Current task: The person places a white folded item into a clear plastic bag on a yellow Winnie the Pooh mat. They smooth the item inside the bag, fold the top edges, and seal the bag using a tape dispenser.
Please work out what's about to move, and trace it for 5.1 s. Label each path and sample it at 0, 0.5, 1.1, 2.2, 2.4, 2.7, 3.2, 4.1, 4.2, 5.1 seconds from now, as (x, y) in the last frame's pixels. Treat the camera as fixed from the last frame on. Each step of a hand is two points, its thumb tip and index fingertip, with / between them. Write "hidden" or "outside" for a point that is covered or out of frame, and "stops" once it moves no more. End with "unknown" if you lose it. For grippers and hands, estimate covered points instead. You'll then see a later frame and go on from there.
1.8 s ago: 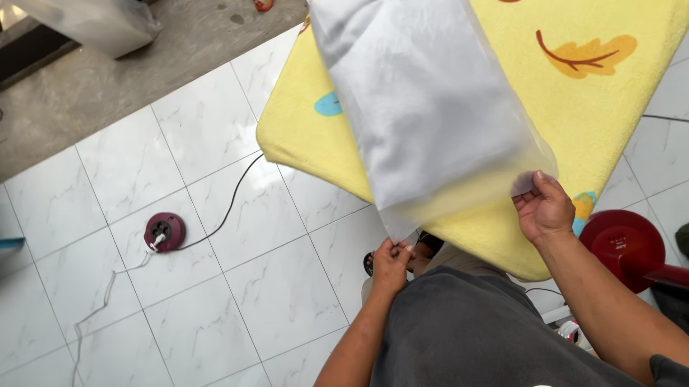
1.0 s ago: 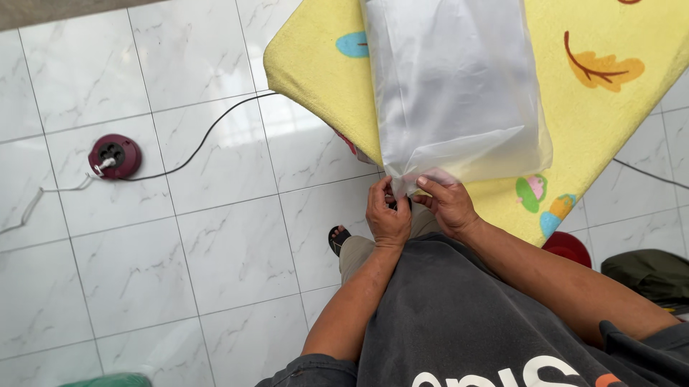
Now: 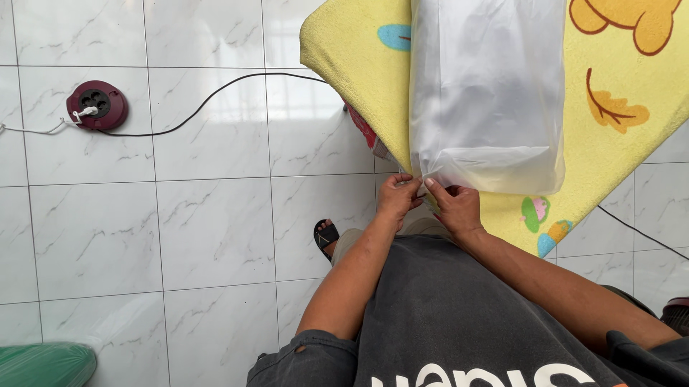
clear plastic bag with folded white cloth: (488, 88) (489, 90) (487, 89) (486, 73) (483, 65) (478, 68) (483, 70) (483, 68) (481, 61) (471, 89)
left hand: (418, 182)/(414, 180) (421, 185)/(423, 180) (422, 177)/(422, 171) (408, 174)/(412, 184) (404, 171)/(404, 185) (396, 171)/(396, 181) (394, 170)/(392, 175) (391, 173)/(385, 176) (389, 173)/(383, 175) (407, 181)/(397, 182)
right hand: (430, 183)/(433, 196) (425, 195)/(427, 193) (431, 187)/(430, 188) (547, 186)/(561, 185) (537, 181)/(537, 178) (538, 187)/(540, 182) (538, 182)/(538, 178) (540, 176)/(527, 185) (535, 177)/(525, 186) (524, 184)/(526, 190)

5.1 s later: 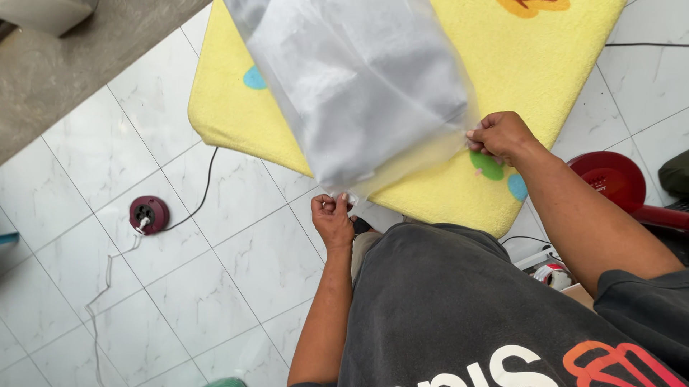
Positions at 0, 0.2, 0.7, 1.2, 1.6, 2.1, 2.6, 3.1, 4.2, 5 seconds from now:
clear plastic bag with folded white cloth: (355, 77) (358, 79) (360, 82) (359, 80) (366, 81) (362, 83) (365, 83) (364, 84) (361, 81) (365, 88)
left hand: (343, 196)/(334, 201) (344, 194)/(340, 189) (344, 197)/(349, 197) (348, 192)/(350, 195) (348, 195)/(346, 198) (347, 193)/(351, 195) (346, 193)/(342, 199) (350, 200)/(348, 187) (344, 193)/(340, 196) (345, 205)/(326, 193)
right hand: (466, 135)/(473, 140) (467, 134)/(469, 137) (471, 129)/(474, 129) (465, 135)/(471, 138) (470, 132)/(479, 133) (470, 137)/(471, 139) (473, 135)/(475, 135) (475, 141)/(466, 134) (461, 142)/(467, 140) (480, 132)/(478, 131)

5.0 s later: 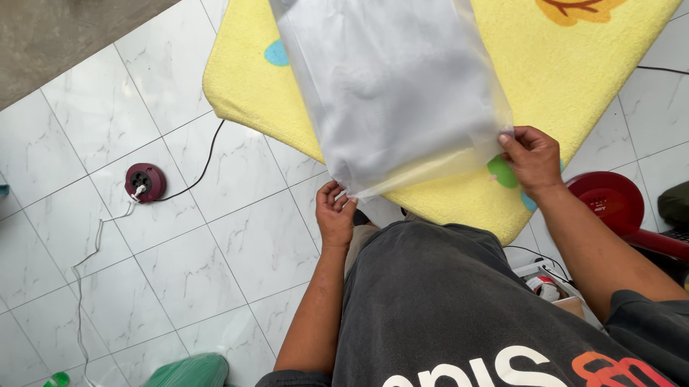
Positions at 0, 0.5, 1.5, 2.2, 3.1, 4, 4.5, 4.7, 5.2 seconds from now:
clear plastic bag with folded white cloth: (390, 80) (397, 84) (390, 90) (386, 86) (383, 62) (373, 47) (372, 55) (375, 55) (379, 63)
left hand: (355, 198)/(336, 183) (353, 188)/(342, 187) (351, 189)/(357, 183) (360, 184)/(364, 178) (352, 183)/(357, 190) (345, 179)/(349, 186) (351, 180)/(354, 184) (351, 180)/(355, 185) (352, 183)/(343, 183)
right hand: (501, 138)/(499, 138) (516, 141)/(504, 148) (361, 195)/(367, 201) (359, 197)/(367, 192) (478, 176)/(502, 167) (476, 142)/(479, 151) (482, 140)/(485, 146) (478, 139)/(477, 146) (470, 153)/(489, 157)

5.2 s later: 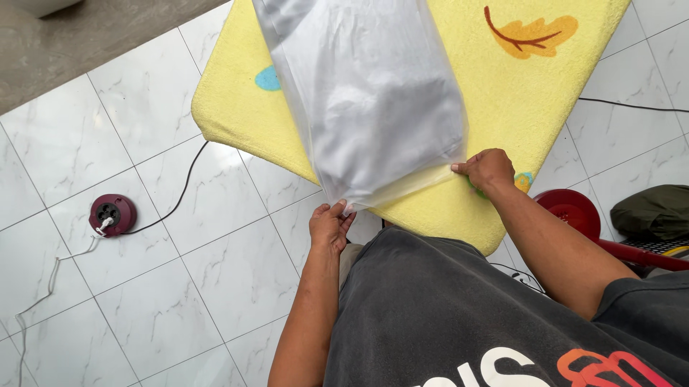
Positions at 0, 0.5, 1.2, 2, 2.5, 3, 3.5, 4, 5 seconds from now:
clear plastic bag with folded white cloth: (364, 88) (358, 81) (366, 85) (364, 94) (367, 92) (368, 96) (373, 103) stops
left hand: (341, 202)/(332, 202) (341, 201)/(337, 202) (343, 204)/(341, 209) (348, 214)/(345, 203) (342, 202)/(344, 207) (343, 209)/(343, 211) (348, 214)/(347, 216) (342, 206)/(340, 212) (344, 207)/(347, 204)
right hand: (452, 169)/(469, 173) (449, 169)/(464, 172) (462, 166)/(478, 167) (469, 175)/(461, 166) (463, 165)/(464, 167) (460, 168)/(462, 172) stops

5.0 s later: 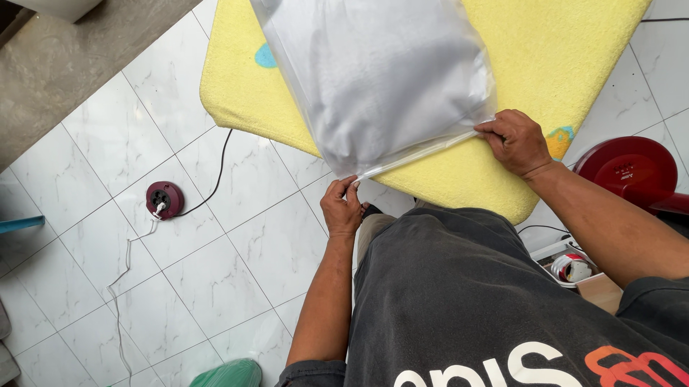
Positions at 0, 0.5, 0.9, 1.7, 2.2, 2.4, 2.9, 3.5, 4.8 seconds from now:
clear plastic bag with folded white cloth: (375, 67) (368, 52) (356, 39) (330, 16) outside outside outside outside (351, 5)
left hand: (357, 182)/(359, 178) (347, 173)/(348, 179) (316, 163)/(310, 168) (242, 115)/(242, 105) (236, 61)/(233, 51) (235, 72)/(232, 65) (232, 72)/(231, 67) (231, 76)/(231, 73) (230, 77)/(231, 75)
right hand: (480, 133)/(479, 127) (475, 123)/(482, 124) (452, 136)/(456, 135) (372, 150)/(376, 147) (360, 109)/(363, 110) (357, 122)/(361, 128) (348, 128)/(370, 125) (371, 113)/(393, 101) outside

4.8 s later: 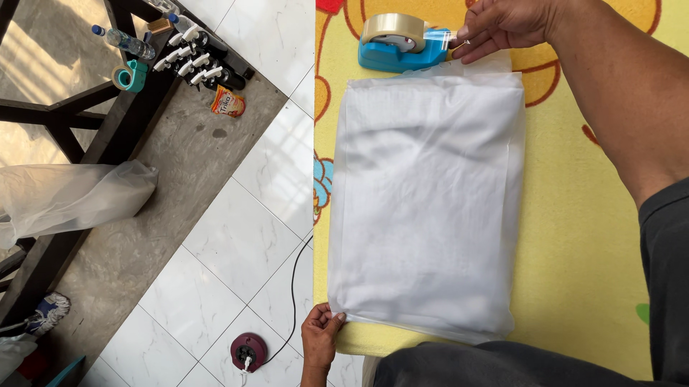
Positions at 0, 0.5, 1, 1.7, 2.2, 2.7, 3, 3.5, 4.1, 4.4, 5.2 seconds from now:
clear plastic bag with folded white cloth: (427, 202) (426, 197) (427, 196) (416, 248) (403, 261) (400, 258) (396, 257) (400, 248) (417, 232) (413, 221) (419, 199)
strip of clear tape: (440, 34) (458, 46) hidden hidden hidden hidden hidden hidden hidden hidden hidden
right hand: (462, 29)/(465, 35) (472, 38)/(482, 47) unknown

